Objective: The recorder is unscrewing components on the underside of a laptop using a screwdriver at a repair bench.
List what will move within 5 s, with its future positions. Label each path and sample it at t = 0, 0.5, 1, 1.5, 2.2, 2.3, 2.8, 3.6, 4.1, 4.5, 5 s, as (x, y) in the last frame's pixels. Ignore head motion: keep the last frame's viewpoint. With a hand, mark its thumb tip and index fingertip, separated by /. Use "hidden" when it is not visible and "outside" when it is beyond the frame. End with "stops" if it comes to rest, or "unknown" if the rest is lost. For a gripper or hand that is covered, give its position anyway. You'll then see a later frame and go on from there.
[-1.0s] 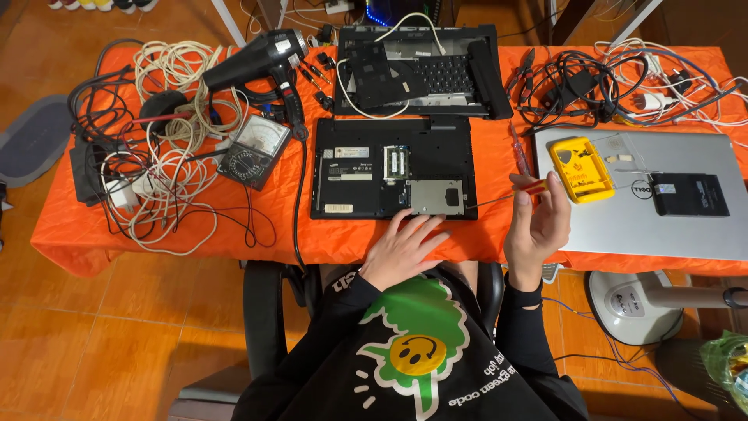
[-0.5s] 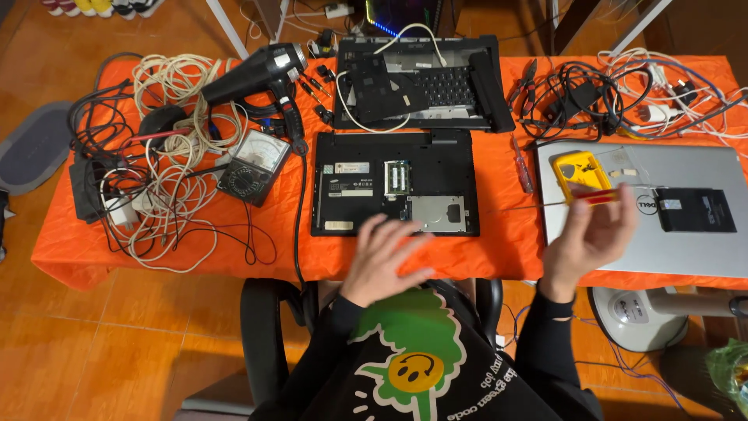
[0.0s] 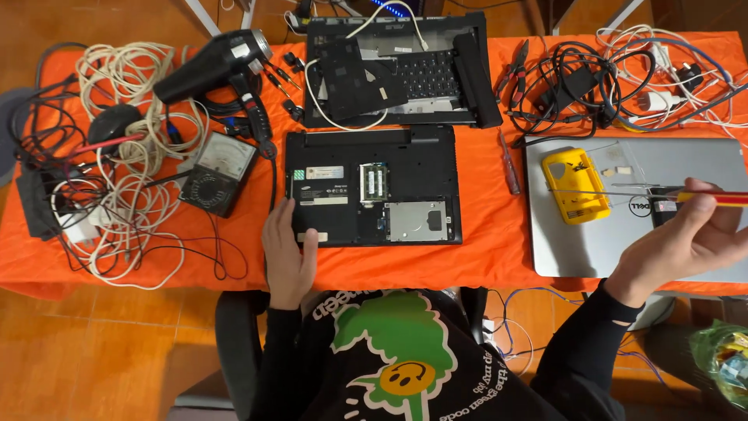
long screwdriver with red and yellow handle: (678, 196) (679, 182) (695, 154) (692, 131) (703, 193) (695, 200) (683, 204) (740, 210) (718, 216) (690, 216) (668, 231)
left hand: (312, 230)/(291, 201) (317, 226)/(285, 201) (301, 198)/(276, 176) (303, 199)/(281, 176) (279, 174)/(282, 168) (270, 174)/(268, 161) (256, 172)/(265, 156) (267, 168)/(273, 149) (287, 163)/(288, 150) (275, 176)/(276, 164) (280, 180)/(273, 172)
right hand: (702, 202)/outside (719, 179)/(706, 183) (737, 158)/(719, 154) (746, 128)/(743, 124) (745, 205)/outside (741, 207)/outside (722, 215)/outside outside outside (742, 222)/outside (718, 233)/(744, 238)

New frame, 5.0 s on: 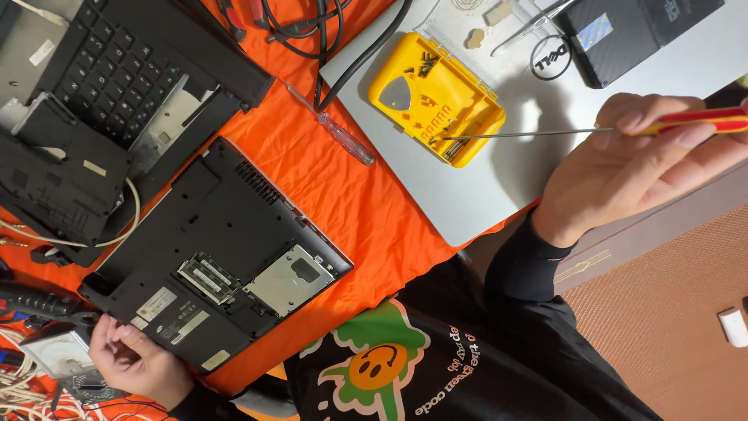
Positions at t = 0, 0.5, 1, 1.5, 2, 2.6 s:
long screwdriver with red and yellow handle: (622, 130) (612, 132) (613, 132) (691, 129) (668, 207) (503, 202)
left hand: (126, 326)/(112, 317) (118, 321)/(99, 315) (110, 327)/(89, 318) (84, 338)/(51, 328) outside/(37, 402) outside/(17, 419)
right hand: (696, 132)/(740, 116) (685, 141)/(719, 110) (694, 139)/(722, 107) outside/(740, 139) outside/(703, 214) (586, 226)/(624, 182)

